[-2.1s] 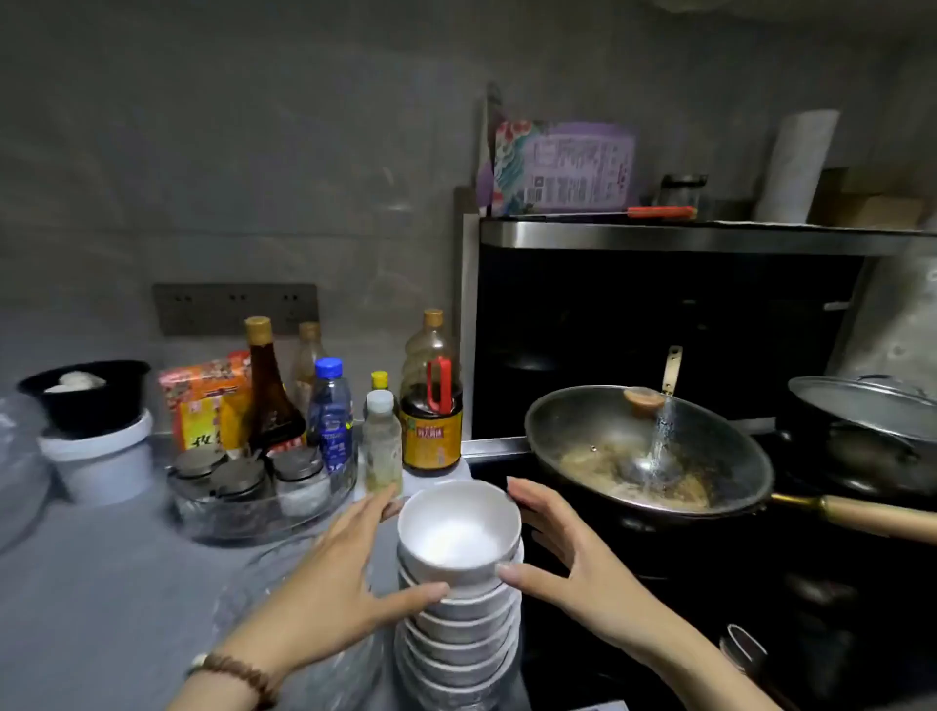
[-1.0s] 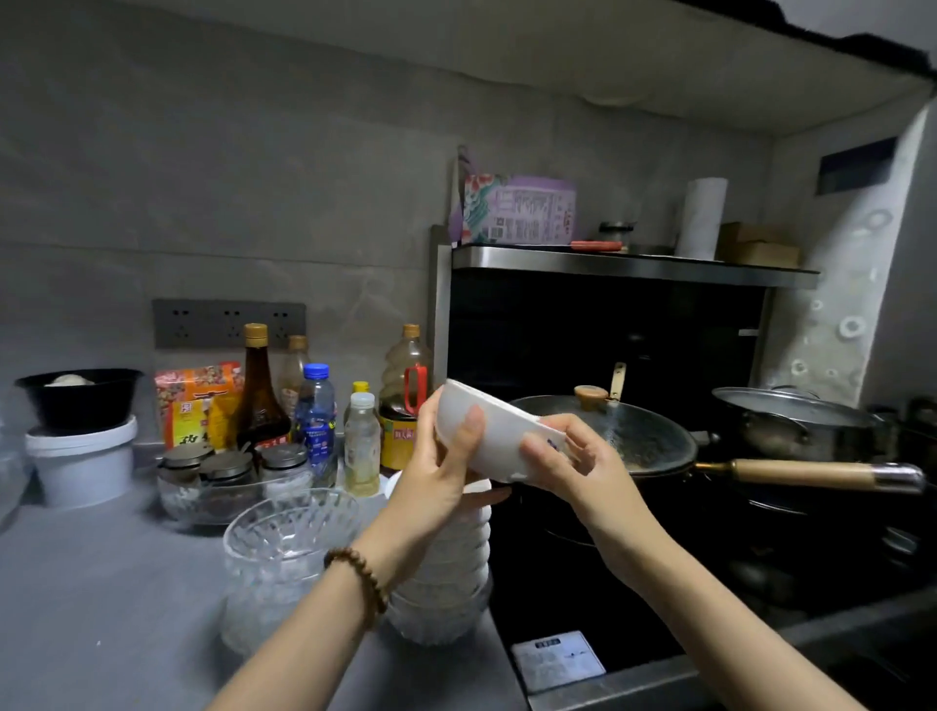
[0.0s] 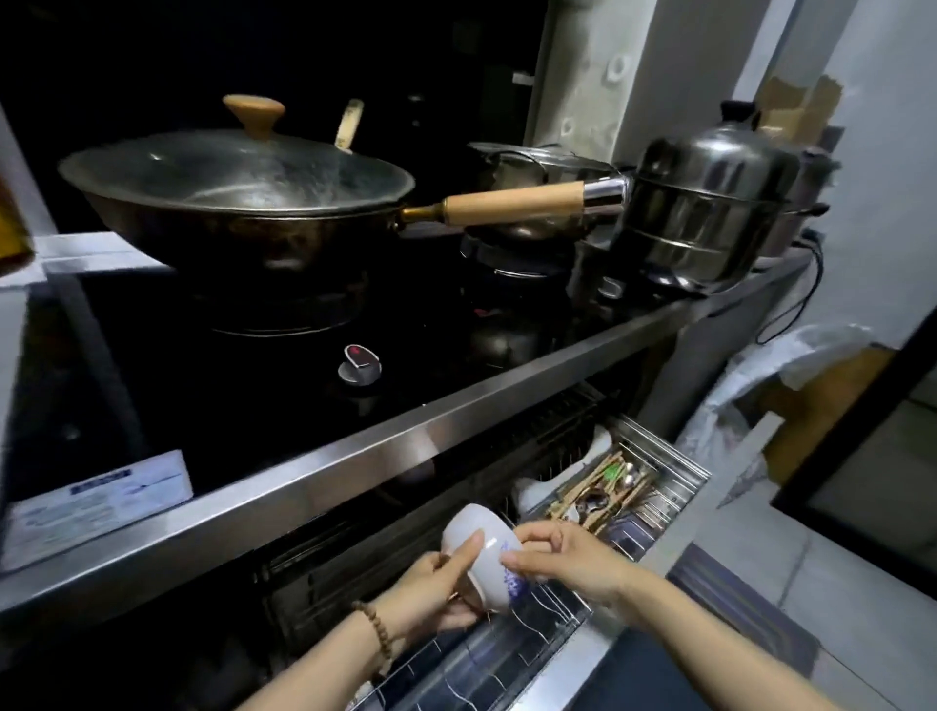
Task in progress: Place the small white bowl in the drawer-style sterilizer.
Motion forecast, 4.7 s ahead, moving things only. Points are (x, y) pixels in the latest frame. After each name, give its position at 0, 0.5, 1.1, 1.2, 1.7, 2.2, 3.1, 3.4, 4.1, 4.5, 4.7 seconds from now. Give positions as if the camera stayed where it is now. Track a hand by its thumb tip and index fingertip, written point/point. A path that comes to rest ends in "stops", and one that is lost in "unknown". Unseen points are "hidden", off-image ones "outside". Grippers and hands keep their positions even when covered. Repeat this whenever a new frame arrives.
white bowl with blue pattern: (486, 557) (465, 543) (468, 549) (468, 548) (471, 542) (479, 534) stops
small white bowl: outside outside outside outside outside outside outside outside hidden (210, 453) (433, 550)
left hand: (488, 534)/(487, 571) (458, 529)/(454, 550) (461, 539)/(439, 528) (464, 541)/(435, 524) (473, 557)/(447, 542) (446, 513)/(435, 465) outside outside unknown
right hand: (500, 561)/(494, 558) (473, 527)/(462, 526) (472, 533)/(465, 534) (474, 531)/(468, 533) (500, 515)/(505, 507) (518, 463)/(514, 416) outside outside outside (303, 460)/(310, 512) (484, 546)/(474, 567)

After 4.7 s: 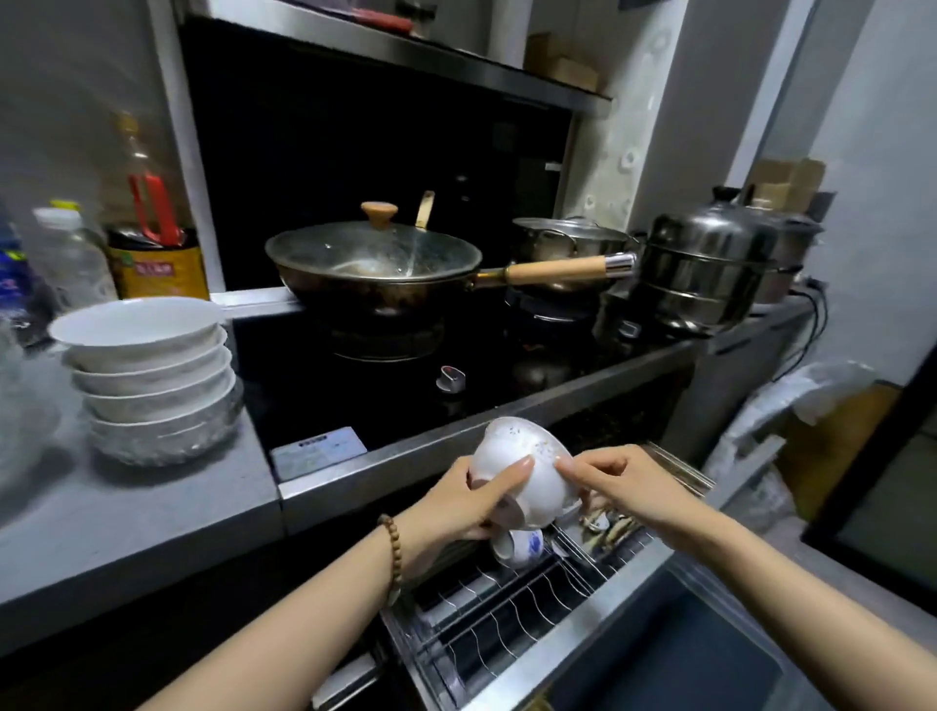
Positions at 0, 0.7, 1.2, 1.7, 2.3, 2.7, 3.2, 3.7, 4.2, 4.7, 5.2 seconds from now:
small white bowl: (523, 472) (502, 553) (498, 555) (499, 560) (508, 546) (508, 536) stops
small white bowl: (139, 333) (139, 333) (139, 333) (139, 333) (139, 333) (139, 333) (139, 333) (139, 333) (118, 324) (115, 228) (369, 314)
left hand: (537, 459)/(533, 472) (506, 526)/(497, 554) (498, 523)/(492, 563) (500, 532)/(481, 544) (513, 527)/(490, 523) (506, 453)/(502, 430) (187, 287)/(184, 241) (96, 332)/(76, 284) (114, 336)/(114, 302) (89, 219)/(59, 151) (373, 288)/(367, 301)
right hand: (554, 463)/(546, 486) (518, 533)/(524, 548) (514, 532)/(527, 537) (516, 539)/(527, 541) (551, 515)/(547, 517) (551, 453)/(545, 430) (289, 334)/(296, 274) (158, 333)/(167, 302) (157, 351)/(167, 339) (162, 240)/(177, 245) (417, 310)/(404, 338)

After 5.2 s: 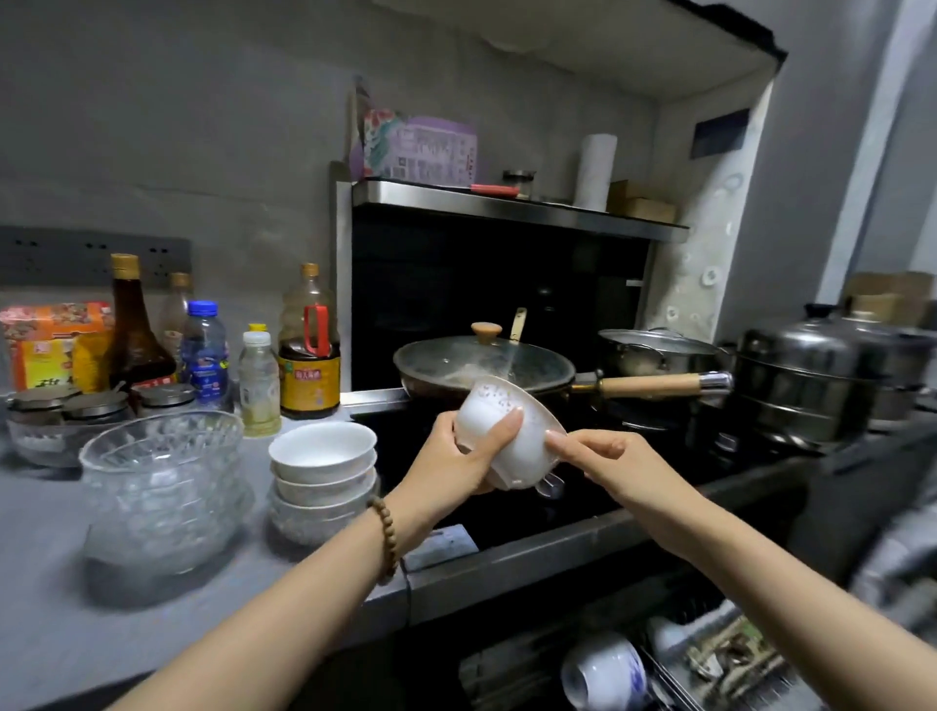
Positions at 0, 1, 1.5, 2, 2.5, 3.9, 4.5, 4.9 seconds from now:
small white bowl: (508, 432) (583, 690) (572, 695) (574, 706) (577, 695) hidden hidden hidden
small white bowl: (322, 452) (322, 452) (322, 452) (322, 452) (322, 452) (322, 452) (322, 449) (324, 425)
left hand: (519, 416)/(496, 417) (597, 666)/(584, 687) (583, 655)/(573, 699) (584, 665)/(554, 679) (583, 665)/(556, 666) (319, 429)/(311, 380) (331, 467)/(307, 427) (331, 429)/(318, 389)
right hand: (551, 434)/(532, 453) (603, 678)/(605, 687) (589, 674)/(601, 679) (594, 684)/(607, 688) (611, 660)/(617, 661) (368, 447)/(377, 414) (337, 463)/(347, 453) (344, 432)/(363, 432)

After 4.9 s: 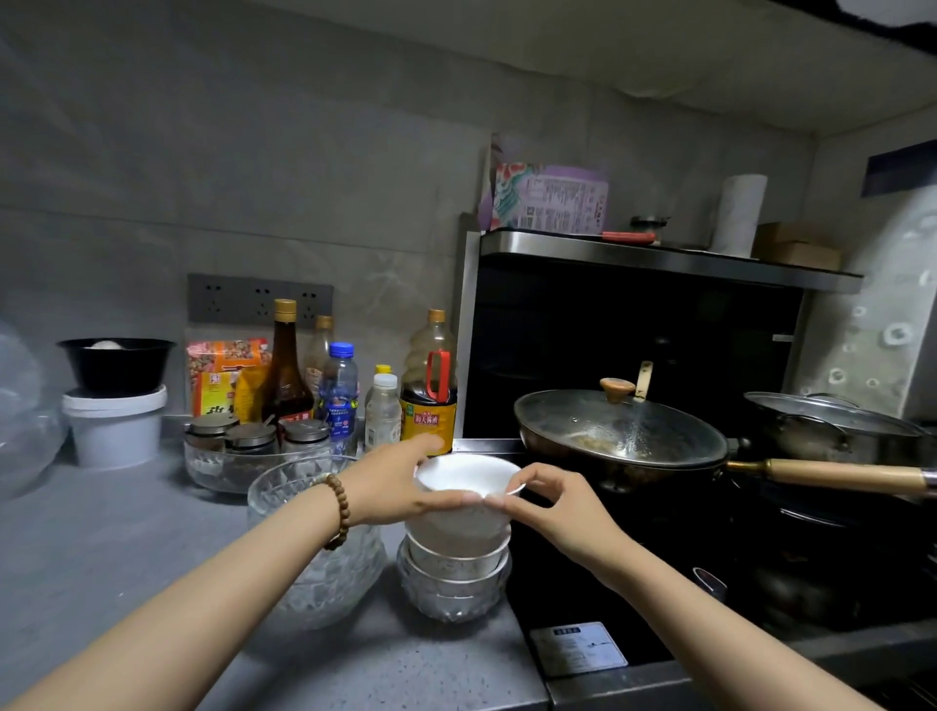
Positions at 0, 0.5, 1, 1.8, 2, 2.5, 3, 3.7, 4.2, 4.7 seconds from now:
small white bowl: (468, 491) (636, 499) outside outside outside outside outside outside stops
left hand: (478, 498)/(455, 447) (668, 478)/(642, 480) outside outside outside outside outside outside/(681, 710) (470, 534)/(465, 481) (428, 512)/(415, 458)
right hand: (488, 501)/(505, 502) (717, 501)/(665, 512) outside outside outside outside outside outside (564, 583)/(558, 533) (439, 559)/(466, 484)

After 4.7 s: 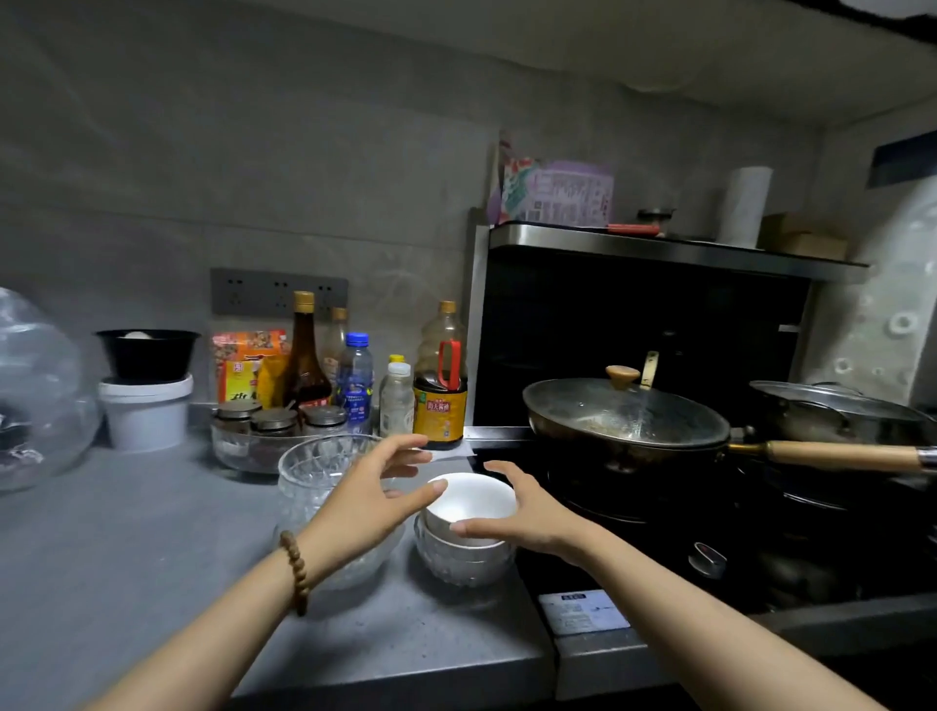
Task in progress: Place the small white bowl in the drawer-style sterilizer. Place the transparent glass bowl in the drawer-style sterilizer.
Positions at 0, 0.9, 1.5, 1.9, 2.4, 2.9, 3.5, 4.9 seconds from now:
small white bowl: (470, 507) (551, 493) outside outside outside outside outside outside
left hand: (445, 479)/(432, 433) (518, 478)/(521, 469) (764, 703)/outside outside outside outside outside (533, 587)/(547, 557)
right hand: (455, 525)/(479, 461) (560, 486)/(552, 448) outside outside outside outside outside (606, 611)/(594, 583)

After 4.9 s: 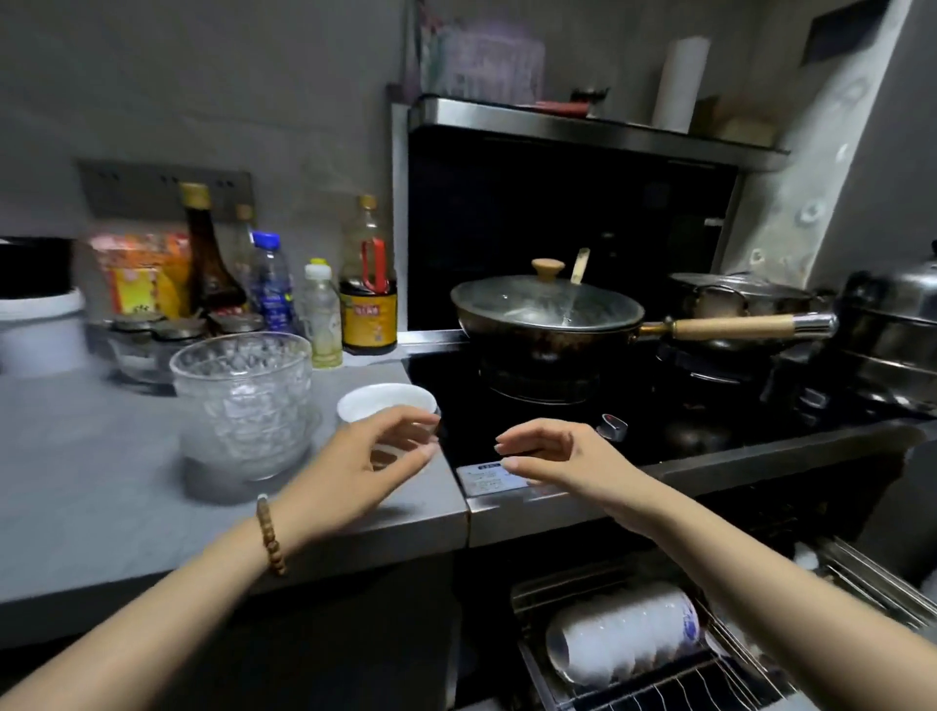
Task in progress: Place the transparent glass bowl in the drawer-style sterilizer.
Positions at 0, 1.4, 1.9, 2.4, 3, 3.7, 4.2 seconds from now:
small white bowl: (388, 409) (386, 404) (486, 403) (663, 599) (594, 637) (557, 649) (561, 642)
left hand: (432, 449)/(446, 423) (376, 409)/(356, 370) (488, 412)/(458, 351) (669, 598)/(642, 539) (585, 626)/(571, 596) (559, 667)/(541, 615) (563, 663)/(548, 617)
right hand: (504, 466)/(496, 445) (397, 371)/(389, 379) (519, 364)/(499, 376) (698, 587)/(674, 580) (611, 619)/(606, 619) (562, 628)/(565, 631) (565, 630)/(572, 630)

